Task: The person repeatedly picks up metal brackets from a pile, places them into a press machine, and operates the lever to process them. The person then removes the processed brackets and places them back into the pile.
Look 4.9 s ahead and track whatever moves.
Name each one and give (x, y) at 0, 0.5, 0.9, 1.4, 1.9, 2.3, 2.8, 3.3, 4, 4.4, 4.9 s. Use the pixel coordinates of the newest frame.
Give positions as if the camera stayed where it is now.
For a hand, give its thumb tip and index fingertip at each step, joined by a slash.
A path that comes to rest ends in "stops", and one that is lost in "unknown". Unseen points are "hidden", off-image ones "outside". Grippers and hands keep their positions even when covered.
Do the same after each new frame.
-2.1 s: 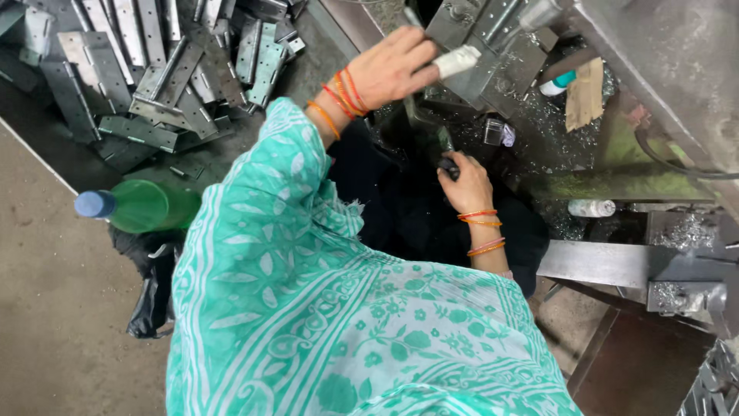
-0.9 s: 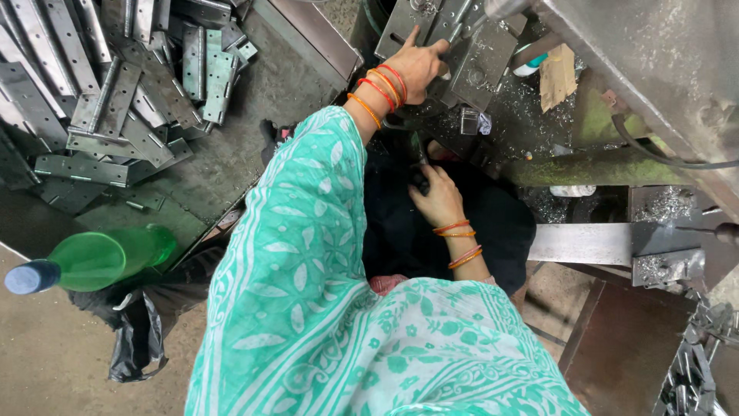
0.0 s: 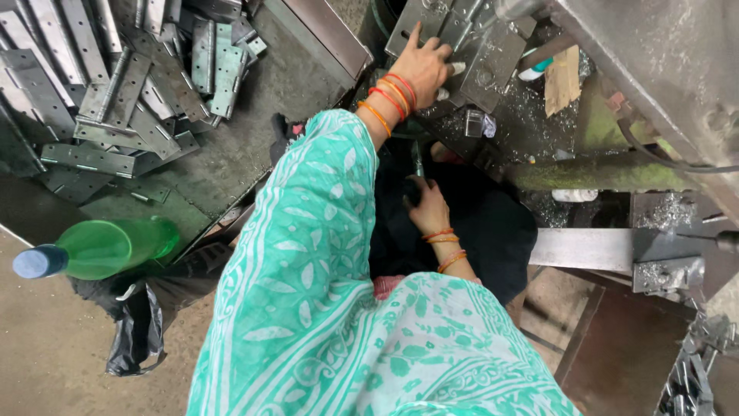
metal press lever with black knob: (417, 176) (420, 171) (427, 158) (413, 178) (422, 168) (419, 173) (423, 169) (425, 161) (427, 160) stops
steel hinge bracket with holes: (466, 23) (464, 27) (463, 32) (459, 36) (472, 20) (466, 27) (467, 24) (467, 23) (466, 19) (454, 55) (458, 61)
left hand: (431, 91)/(455, 66) (450, 70)/(445, 56) (444, 71)/(442, 66) (446, 70)/(442, 69) (454, 52)/(453, 47) (449, 69)/(450, 51) (457, 50)/(453, 42) (456, 46)/(451, 41) (458, 53)/(459, 28) (433, 107)/(425, 94) (443, 87)/(437, 76)
right hand: (407, 198)/(411, 176) (413, 189)/(417, 170) (422, 178)/(432, 157) (402, 199)/(406, 179) (412, 190)/(422, 166) (409, 196)/(415, 173) (414, 190)/(418, 171) (419, 186)/(430, 161) (420, 182)/(429, 160) stops

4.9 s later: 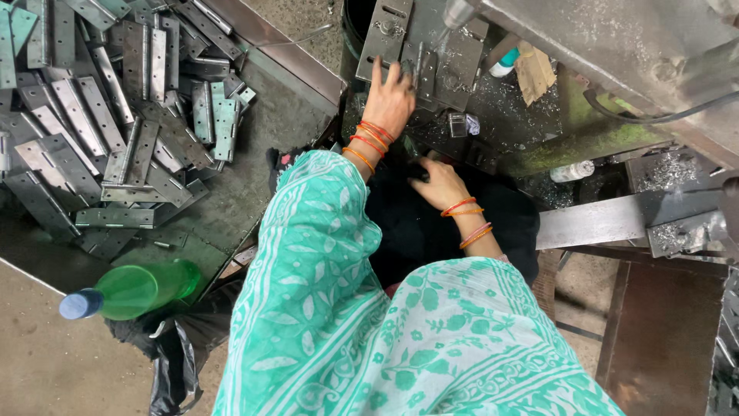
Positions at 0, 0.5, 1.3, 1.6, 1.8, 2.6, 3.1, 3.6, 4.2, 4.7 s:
metal press lever with black knob: (413, 159) (425, 176) (425, 176) (406, 179) (406, 180) (409, 176) (412, 171) (412, 163) (411, 174) (412, 160)
steel hinge bracket with holes: (420, 69) (447, 86) (416, 61) (421, 56) (419, 55) (421, 48) stops
left hand: (412, 95)/(405, 87) (417, 73)/(422, 61) (408, 109)/(403, 84) (405, 94)/(406, 79) (406, 94)/(404, 80) (412, 77)/(408, 72) (415, 70)/(414, 67) (421, 82)/(417, 80) (419, 64)/(419, 57) (412, 75)/(412, 66)
right hand: (410, 181)/(414, 164) (458, 110)/(470, 98) (419, 150)/(422, 128) (402, 203)/(405, 179) (400, 205)/(402, 182) (404, 199)/(407, 174) (406, 189)/(413, 165) (407, 181)/(415, 161) (406, 193)/(409, 173) (411, 184)/(417, 161)

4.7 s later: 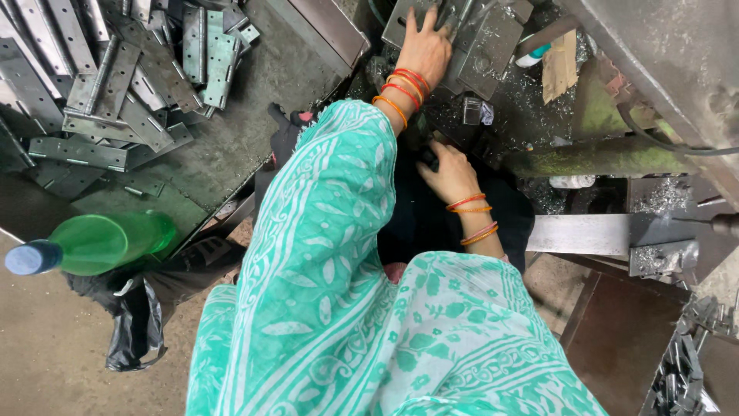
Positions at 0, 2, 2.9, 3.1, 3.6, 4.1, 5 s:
steel hinge bracket with holes: (462, 16) outside stops
steel hinge bracket with holes: hidden hidden hidden (263, 56) (289, 74) (296, 72) (447, 49)

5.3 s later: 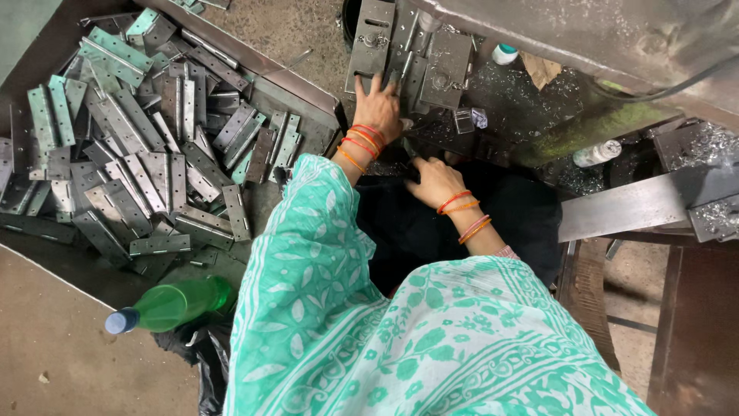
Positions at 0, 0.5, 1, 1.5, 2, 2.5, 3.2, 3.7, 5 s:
metal press lever with black knob: (410, 158) (407, 157) (406, 176) (407, 164) (409, 176) (406, 186) (406, 172) (407, 167) (405, 187)
steel hinge bracket with holes: (405, 76) (407, 62) (410, 52) (409, 56) (409, 59) (409, 61) (409, 50) (412, 42) (415, 29)
left hand: (407, 124)/(394, 97) (397, 114)/(392, 90) (400, 108)/(401, 80) (396, 107)/(398, 82) (397, 105)/(398, 82) (396, 107)/(399, 85) (405, 82)/(402, 73) (401, 76)/(401, 65) (404, 59)/(405, 41)
right hand: (408, 185)/(414, 165) (406, 185)/(413, 164) (405, 197)/(406, 177) (407, 186)/(413, 167) (407, 197)/(409, 176) (404, 208)/(405, 188) (406, 193)/(410, 173) (406, 190)/(410, 169) (395, 208)/(397, 189)

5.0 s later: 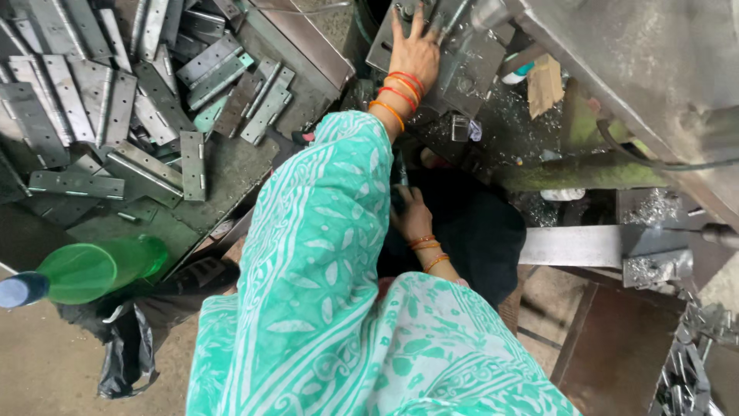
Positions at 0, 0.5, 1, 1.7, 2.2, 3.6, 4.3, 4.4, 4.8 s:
metal press lever with black knob: (402, 185) (416, 159) (419, 161) (424, 172) (424, 172) (412, 167) (414, 160) (413, 159) (404, 183)
steel hinge bracket with holes: (455, 20) (444, 41) (436, 62) (463, 89) (438, 86) (436, 59) (438, 56) (440, 44) (442, 42)
left hand: (435, 49)/(439, 29) (425, 87)/(418, 78) (423, 99)/(415, 90) (437, 67)/(434, 57) (421, 67)/(422, 41) (426, 93)/(418, 83) (426, 87)/(428, 70) (421, 85)/(416, 79) (425, 77)/(423, 69)
right hand: (385, 204)/(391, 184) (410, 183)/(419, 165) (410, 184)/(419, 167) (473, 117)/(487, 107) (452, 128)/(457, 115) (407, 193)/(417, 167) (410, 185)/(419, 165) (410, 182)/(421, 162) (392, 207)/(396, 185)

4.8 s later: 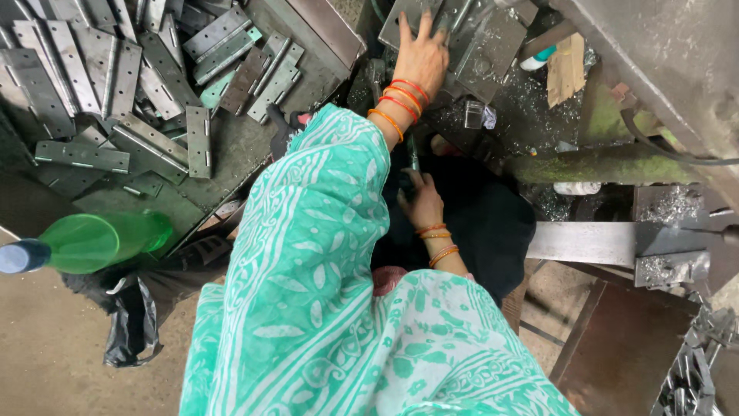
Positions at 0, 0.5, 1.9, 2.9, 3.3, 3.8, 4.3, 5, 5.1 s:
metal press lever with black knob: (412, 169) (421, 158) (422, 149) (431, 143) (434, 144) (435, 148) (424, 150) (423, 149) (425, 144)
steel hinge bracket with holes: (461, 18) (472, 5) outside outside outside outside hidden hidden hidden
brownish steel hinge bracket with holes: (245, 81) (245, 81) (245, 81) (255, 73) (263, 50) (434, 60) (450, 34) (457, 27) (458, 28)
left hand: (440, 57)/(438, 48) (454, 40)/(453, 31) (388, 25)/(375, 13) (252, 92)/(241, 68) (275, 66)/(258, 41) (437, 113)/(441, 76) (430, 83)/(444, 56) (440, 72)/(440, 50) (440, 82)/(439, 55)
right hand: (399, 193)/(404, 170) (411, 183)/(421, 158) (419, 173)/(426, 151) (424, 169)/(431, 152) (426, 169)/(432, 152) (427, 171)/(435, 151) (419, 174)/(429, 148) (412, 178)/(421, 153) (414, 172)/(423, 148)

